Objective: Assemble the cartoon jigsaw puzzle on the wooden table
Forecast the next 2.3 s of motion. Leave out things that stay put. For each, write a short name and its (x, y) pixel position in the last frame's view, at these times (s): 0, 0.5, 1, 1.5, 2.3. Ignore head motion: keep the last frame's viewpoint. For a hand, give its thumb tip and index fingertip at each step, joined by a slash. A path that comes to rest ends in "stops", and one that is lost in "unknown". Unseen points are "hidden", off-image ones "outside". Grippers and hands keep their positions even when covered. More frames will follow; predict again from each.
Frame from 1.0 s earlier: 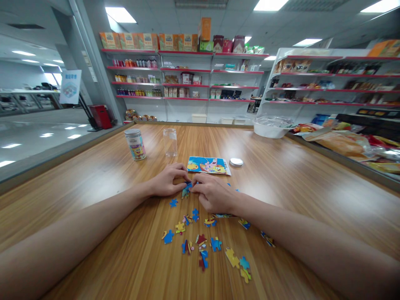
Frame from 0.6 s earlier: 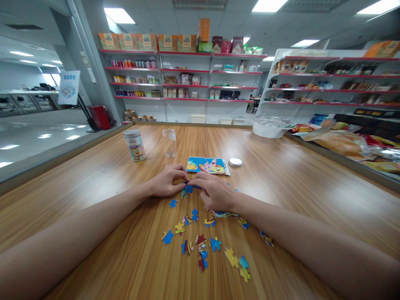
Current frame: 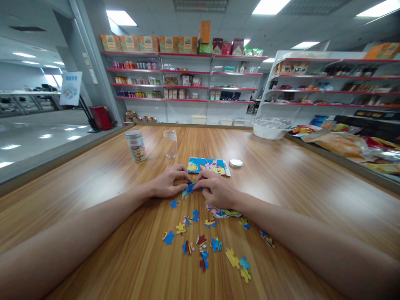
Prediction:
blue puzzle piece with striped detail: (216, 245) (216, 245) (214, 247) (205, 181) (208, 178)
right hand: (204, 189)/(192, 191) (207, 213)/(206, 213) (220, 250)/(223, 244) (209, 184)/(203, 182) (212, 177)/(206, 178)

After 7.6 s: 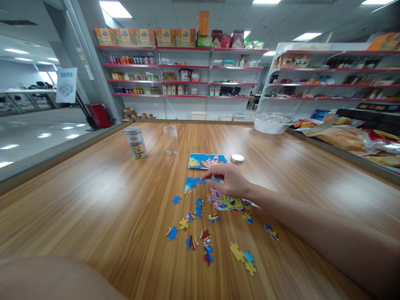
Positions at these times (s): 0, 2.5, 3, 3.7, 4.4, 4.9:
right hand: (208, 181)/(203, 181) (216, 212)/(214, 213) (216, 193)/(214, 196) (221, 170)/(220, 174) (215, 221)/(209, 218) (209, 216)/(207, 214)

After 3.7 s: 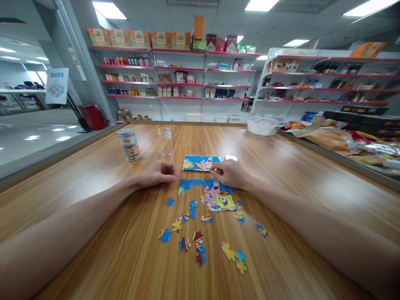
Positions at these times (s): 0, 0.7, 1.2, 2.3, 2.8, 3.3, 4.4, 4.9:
yellow and blue puzzle piece: (239, 217) (239, 217) (239, 217) (239, 217) (239, 227) (226, 248) stops
plain blue puzzle piece: (240, 203) (240, 203) (240, 203) (240, 203) (243, 215) (238, 241) (239, 238) (239, 238)
yellow puzzle piece: (228, 251) (228, 251) (228, 251) (228, 251) (228, 251) (222, 259) stops
left hand: (179, 181)/(175, 179) (181, 188)/(186, 184) (182, 190)/(185, 190) (181, 190)/(184, 190) (195, 205)/(212, 199) (188, 179)/(198, 175) (183, 182)/(192, 180) (186, 177)/(191, 168)
right hand: (214, 172)/(214, 175) (208, 222)/(202, 219) (202, 217)/(200, 215) (243, 194)/(238, 192) (249, 220)/(255, 213) (242, 234)/(248, 230) (219, 205)/(219, 193) (213, 174)/(215, 173)

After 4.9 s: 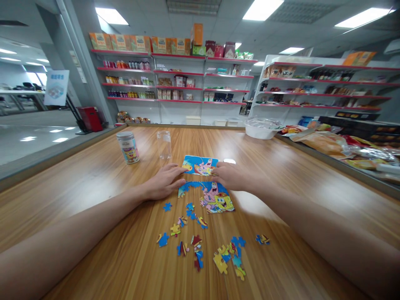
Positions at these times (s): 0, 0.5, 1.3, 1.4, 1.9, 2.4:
yellow and blue puzzle piece: (224, 253) (224, 253) (224, 253) (221, 255) (206, 251) (206, 251)
left hand: (185, 180)/(190, 171) (184, 179)/(190, 175) (179, 174)/(169, 183) (179, 174)/(169, 183) (179, 175)/(168, 183) (180, 178)/(168, 185)
right hand: (212, 178)/(214, 176) (214, 169)/(213, 175) (241, 253)/(223, 239) (238, 258)/(222, 242) (194, 221)/(202, 220) (204, 224)/(195, 225)

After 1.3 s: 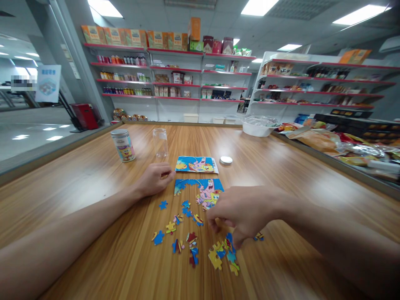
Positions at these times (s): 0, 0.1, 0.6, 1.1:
yellow and blue puzzle piece: (219, 249) (217, 251) (202, 248) (202, 248)
right hand: (236, 248)/(219, 236) (233, 254)/(218, 239) (190, 219)/(199, 217) (200, 222)/(191, 222)

